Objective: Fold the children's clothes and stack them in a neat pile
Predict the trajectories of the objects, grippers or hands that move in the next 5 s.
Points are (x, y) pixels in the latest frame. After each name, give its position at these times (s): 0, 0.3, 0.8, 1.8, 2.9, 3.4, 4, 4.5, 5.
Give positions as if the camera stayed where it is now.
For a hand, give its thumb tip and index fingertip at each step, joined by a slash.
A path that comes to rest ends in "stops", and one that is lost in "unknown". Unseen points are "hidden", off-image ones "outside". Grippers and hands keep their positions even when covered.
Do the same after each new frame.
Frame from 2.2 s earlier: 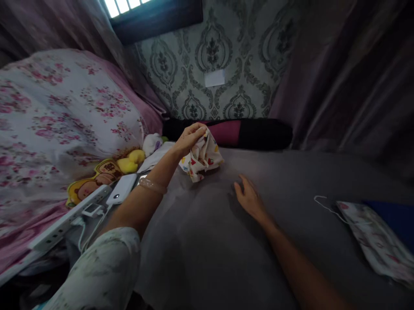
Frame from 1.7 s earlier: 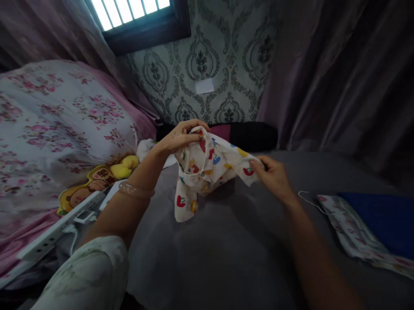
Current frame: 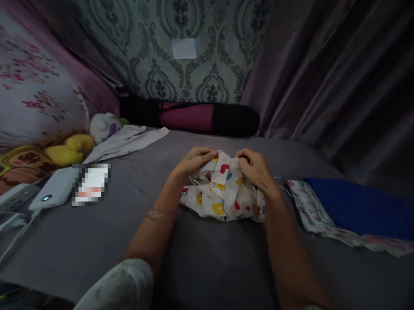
white child's shirt with colorful letter print: (223, 189) (223, 189) (231, 185) (231, 181) (215, 127) (216, 129) (221, 126) (222, 125) (219, 130)
left hand: (221, 154)/(220, 159) (218, 151)/(220, 152) (216, 162)/(216, 168) (197, 153)/(196, 153) (150, 49)/(157, 56) (170, 62)/(174, 65) (169, 50)/(175, 54) (164, 50)/(171, 50) outside
right hand: (241, 160)/(233, 161) (232, 162)/(232, 165) (257, 152)/(258, 154) (260, 152)/(261, 153) (310, 49)/(295, 62) (298, 62)/(284, 73) (296, 56)/(285, 62) (297, 65)/(288, 53) (382, 1)/(358, 17)

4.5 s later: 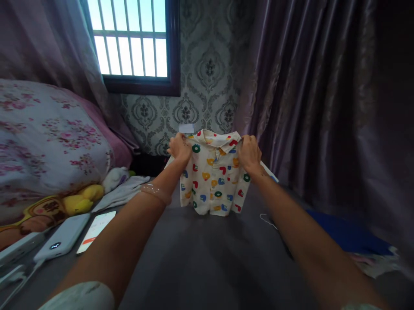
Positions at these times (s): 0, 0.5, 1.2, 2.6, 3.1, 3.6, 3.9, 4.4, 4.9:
white child's shirt with colorful letter print: (213, 172) (213, 174) (207, 233) (203, 230) (204, 234) (204, 232) (204, 233) (203, 231) (203, 227)
left hand: (183, 138)/(186, 137) (168, 133)/(169, 128) (183, 177)/(184, 178) (173, 191)/(168, 192) unknown
right hand: (244, 146)/(240, 140) (253, 139)/(253, 138) (230, 177)/(230, 179) unknown

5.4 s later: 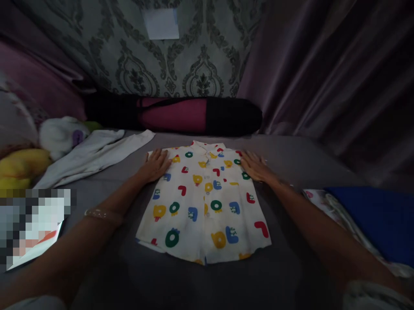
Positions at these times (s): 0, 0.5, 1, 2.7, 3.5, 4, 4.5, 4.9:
white child's shirt with colorful letter print: (206, 195) (206, 192) (206, 199) (206, 205) stops
left hand: (170, 162)/(167, 153) (163, 161)/(154, 153) (158, 202)/(151, 204) unknown
right hand: (241, 161)/(240, 154) (247, 162)/(248, 154) (255, 200)/(255, 204) (233, 206)/(237, 186) (225, 177)/(230, 166) (231, 202)/(235, 184) (224, 224)/(223, 201) (252, 207)/(244, 201)

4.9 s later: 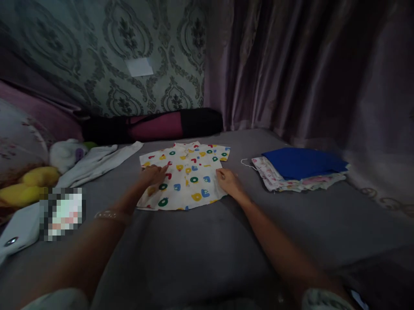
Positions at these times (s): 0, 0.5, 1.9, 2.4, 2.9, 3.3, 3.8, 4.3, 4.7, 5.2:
left hand: (167, 170)/(164, 174) (218, 155)/(218, 156) (217, 140)/(216, 143) (195, 145)/(194, 143) (191, 152)/(189, 147) (197, 161)/(196, 156) (187, 173)/(182, 166) (172, 174)/(168, 169) stops
right hand: (217, 174)/(214, 173) (224, 177)/(227, 182) (219, 178)/(223, 174) (215, 188)/(208, 184) (202, 195)/(199, 192) (210, 166)/(206, 167) (190, 151)/(194, 146) (191, 152)/(196, 147) (187, 149)/(189, 144) (183, 151)/(185, 146)

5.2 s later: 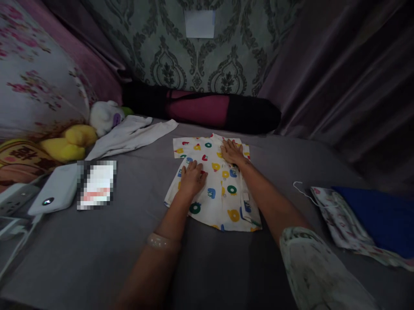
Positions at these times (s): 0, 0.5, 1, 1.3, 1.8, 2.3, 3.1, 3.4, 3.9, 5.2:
left hand: (205, 174)/(203, 167) (205, 174)/(203, 166) (204, 174)/(203, 166) (205, 174)/(202, 166) (202, 173)/(200, 166) (202, 172)/(198, 162) (201, 169)/(198, 162) (200, 168)/(198, 162) (200, 170)/(199, 166) (186, 164)/(184, 160)
right hand: (221, 147)/(223, 141) (213, 143)/(213, 138) (229, 144)/(235, 140) (235, 142)/(237, 139) (233, 152)/(238, 147) (225, 152)/(228, 148) (235, 166)/(239, 158) (237, 177)/(242, 166) (235, 181)/(240, 171) (209, 145)/(214, 139)

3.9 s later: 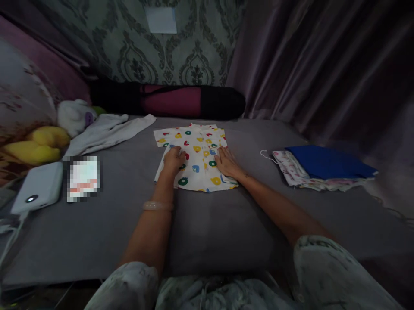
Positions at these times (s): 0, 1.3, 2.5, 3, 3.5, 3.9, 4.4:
white child's shirt with colorful letter print: (197, 158) (195, 159) (194, 162) (194, 157) (189, 158) (199, 160) (207, 159)
left hand: (184, 153)/(182, 150) (170, 149)/(168, 147) (169, 152)/(167, 157) (169, 156)/(167, 161) (166, 163)/(166, 164) (175, 156)/(174, 159) unknown
right hand: (215, 156)/(219, 149) (189, 131)/(193, 126) (187, 126)/(189, 124) (156, 142)/(161, 137) unknown

